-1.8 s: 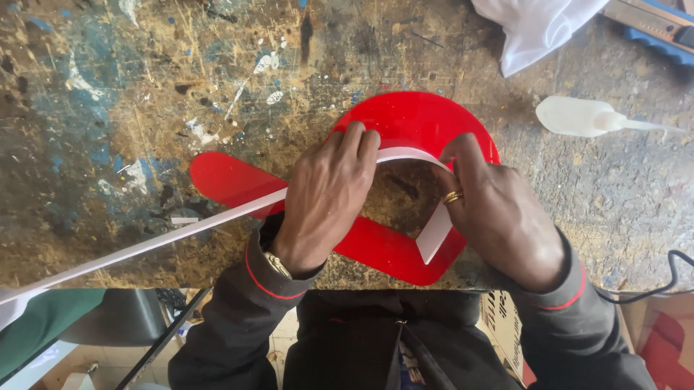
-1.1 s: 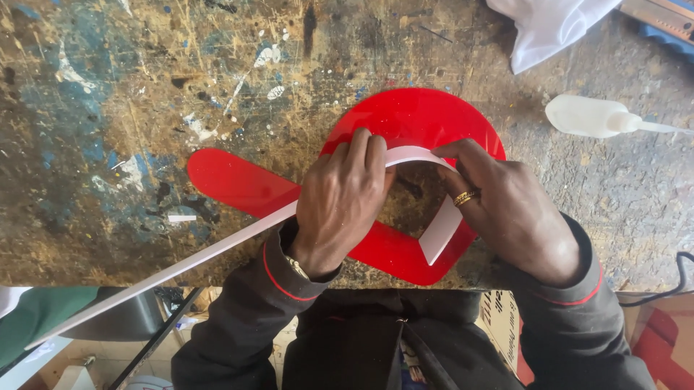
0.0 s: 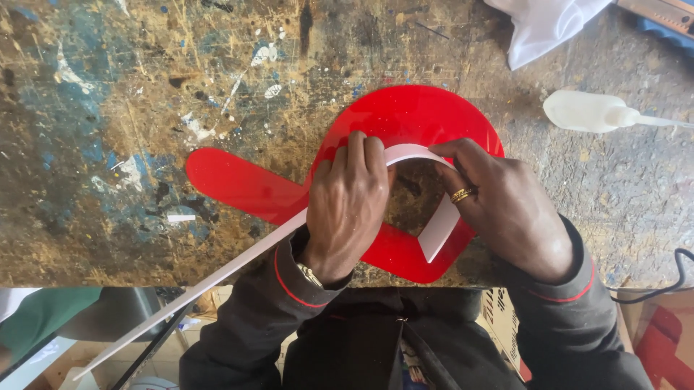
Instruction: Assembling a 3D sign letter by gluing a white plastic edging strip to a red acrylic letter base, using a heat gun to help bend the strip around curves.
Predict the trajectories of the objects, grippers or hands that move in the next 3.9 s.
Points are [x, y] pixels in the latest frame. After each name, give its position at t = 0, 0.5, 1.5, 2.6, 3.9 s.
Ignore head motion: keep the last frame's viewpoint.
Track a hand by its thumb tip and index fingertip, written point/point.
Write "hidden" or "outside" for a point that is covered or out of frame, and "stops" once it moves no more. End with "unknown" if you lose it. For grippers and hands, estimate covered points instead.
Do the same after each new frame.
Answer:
white plastic edging strip: [298, 220] [297, 221] [297, 221] [301, 195] [294, 205]
translucent glue bottle: [588, 112] [588, 112] [559, 129] [511, 120] [603, 99]
right hand: [444, 172]/[437, 151] [437, 175]/[438, 155] [534, 145]/[537, 119] [483, 113]/[483, 109] [593, 103]/[615, 87]

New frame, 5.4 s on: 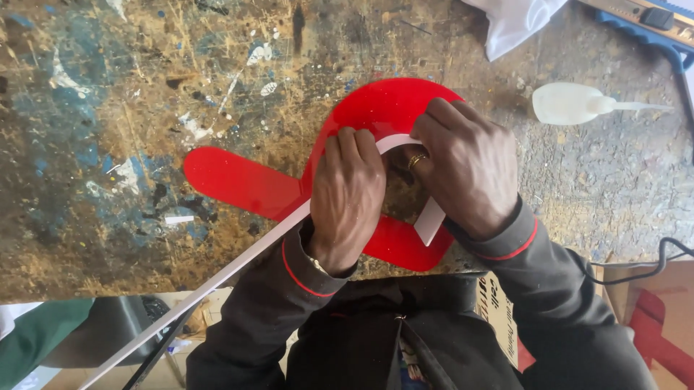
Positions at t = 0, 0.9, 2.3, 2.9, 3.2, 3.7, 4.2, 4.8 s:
red acrylic letter: [377, 110] [377, 110] [377, 110] [377, 110] [389, 121] [334, 150] [331, 149] [354, 138]
white plastic edging strip: [303, 212] [306, 213] [308, 212] [306, 216] [304, 211] [306, 170] [300, 160] [280, 160]
left hand: [354, 141]/[361, 160] [359, 137]/[363, 156] [368, 144]/[364, 154] [360, 145]/[360, 155] [371, 147]/[370, 167] [398, 163]/[392, 161] [406, 153]/[395, 170] [366, 179]/[354, 151]
right hand: [421, 142]/[431, 148] [414, 150]/[419, 138] [413, 146]/[407, 136] [412, 146]/[406, 143] [425, 159]/[421, 169] [447, 196]/[431, 200] [431, 192]/[448, 196] [444, 198]/[442, 191]

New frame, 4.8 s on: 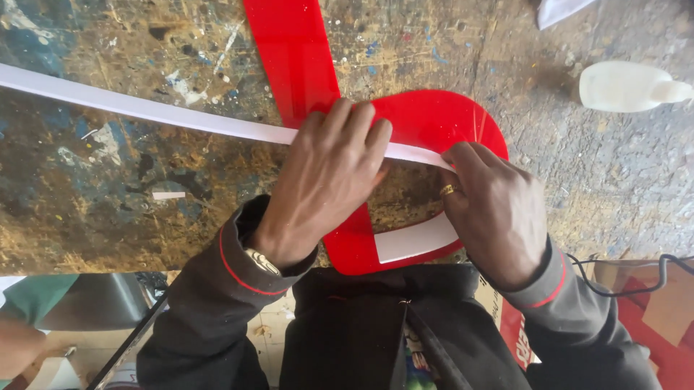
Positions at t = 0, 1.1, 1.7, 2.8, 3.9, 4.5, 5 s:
white plastic edging strip: [284, 135] [295, 181] [297, 185] [296, 184] [295, 190] [286, 192] [295, 187]
translucent glue bottle: [625, 87] [625, 87] [625, 87] [625, 87] [625, 87] [625, 87] [571, 113]
left hand: [379, 161]/[371, 130] [371, 146]/[374, 159] [373, 143]/[376, 153] [371, 143]/[374, 168] [380, 150]/[375, 161] [377, 151]/[370, 165] [380, 150]/[377, 169]
right hand: [465, 187]/[465, 181] [463, 186]/[460, 179] [453, 182]/[458, 163] [465, 179]/[459, 175] [457, 178]/[453, 171] [560, 115]/[646, 122] [543, 130]/[549, 115]

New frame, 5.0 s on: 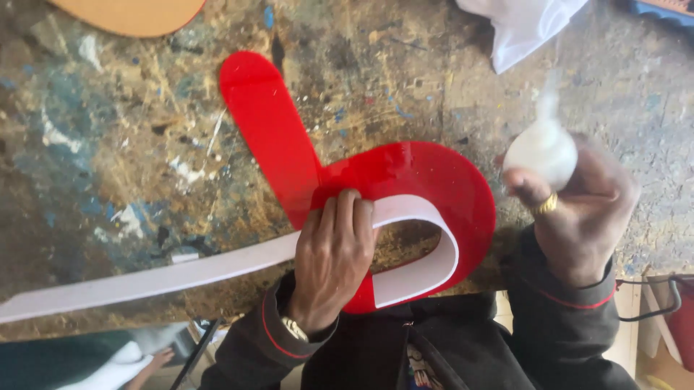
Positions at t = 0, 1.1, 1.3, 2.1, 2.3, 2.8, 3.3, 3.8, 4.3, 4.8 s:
red acrylic letter: [350, 174] [350, 174] [350, 174] [350, 174] [350, 174] [350, 174] [354, 170] [351, 162] stops
white plastic edging strip: [286, 248] [290, 237] [290, 237] [291, 237] [292, 238] [289, 246] [286, 244] [286, 218] [289, 216] [294, 216]
translucent glue bottle: [541, 155] [513, 173] [499, 171] [449, 161] [493, 158] [578, 115] [589, 111] stops
left hand: [361, 204]/[361, 222] [357, 198]/[363, 210] [358, 198]/[363, 210] [357, 200]/[362, 216] [351, 200]/[360, 217] [367, 203]/[360, 220] [369, 205]/[361, 209] [374, 192]/[368, 209] stops
right hand: [513, 176]/[524, 154] [481, 183]/[487, 164] [466, 179]/[470, 162] [410, 167]/[413, 155] [457, 164]/[460, 151] [569, 131]/[632, 119] [466, 248]/[480, 203] [460, 305]/[469, 253] [429, 216]/[442, 237] [435, 217]/[447, 238]

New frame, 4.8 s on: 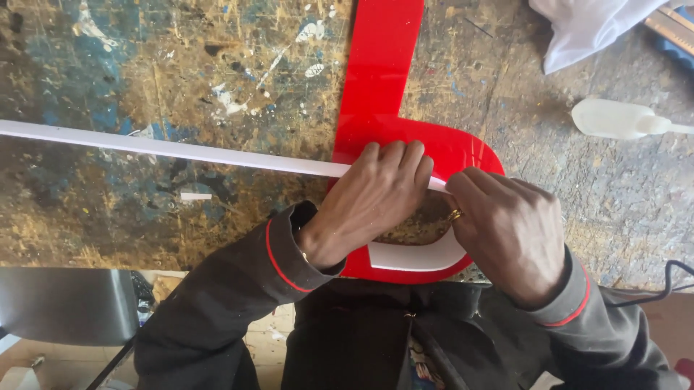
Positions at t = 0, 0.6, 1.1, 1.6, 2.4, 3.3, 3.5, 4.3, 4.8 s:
white plastic edging strip: [325, 169] [281, 162] [289, 165] [289, 162] [307, 163] [308, 160] [309, 161] [322, 158] [320, 157]
translucent glue bottle: [616, 119] [616, 119] [616, 119] [616, 119] [616, 119] [616, 119] [616, 119] [526, 158] [512, 144]
left hand: [414, 160]/[400, 186] [366, 172]/[369, 163] [370, 161]/[373, 172] [372, 162]/[377, 163] [396, 161]/[387, 174] [395, 155]/[382, 174] [391, 156]/[381, 173] [395, 162]/[393, 164] [393, 159]/[389, 172]
right hand: [462, 193]/[474, 213] [468, 197]/[463, 213] [465, 198]/[466, 214] [472, 202]/[449, 193] [474, 197]/[448, 191] [543, 186]/[552, 184] [574, 124]/[678, 117] [502, 163]/[502, 149] [487, 149]/[484, 138]

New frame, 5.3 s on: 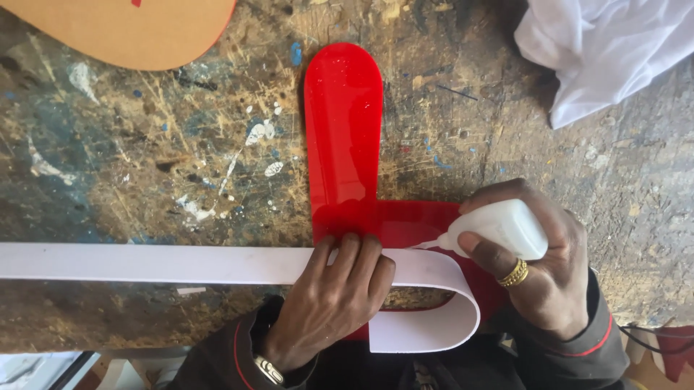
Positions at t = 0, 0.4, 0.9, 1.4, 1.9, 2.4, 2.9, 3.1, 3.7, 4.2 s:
white plastic edging strip: [293, 265] [292, 266] [286, 265] [284, 277] [271, 275] [258, 268] [260, 257] stops
translucent glue bottle: [499, 231] [535, 230] [659, 207] [638, 224] stops
left hand: [372, 252]/[369, 266] [376, 255]/[366, 267] [374, 259]/[367, 255] [363, 255]/[359, 279] [358, 254]/[355, 262] [352, 248]/[350, 251] [354, 245]/[352, 245] [354, 244]/[352, 243] [355, 243]/[354, 244] [355, 245]/[356, 247]
right hand: [468, 240]/[468, 217] [505, 240]/[505, 213] [617, 204]/[686, 193] [597, 310]/[676, 326] [446, 295]/[412, 273] [455, 286]/[411, 271] [462, 285]/[418, 265] [454, 278]/[415, 261] [468, 286]/[417, 260] [466, 285]/[418, 262]

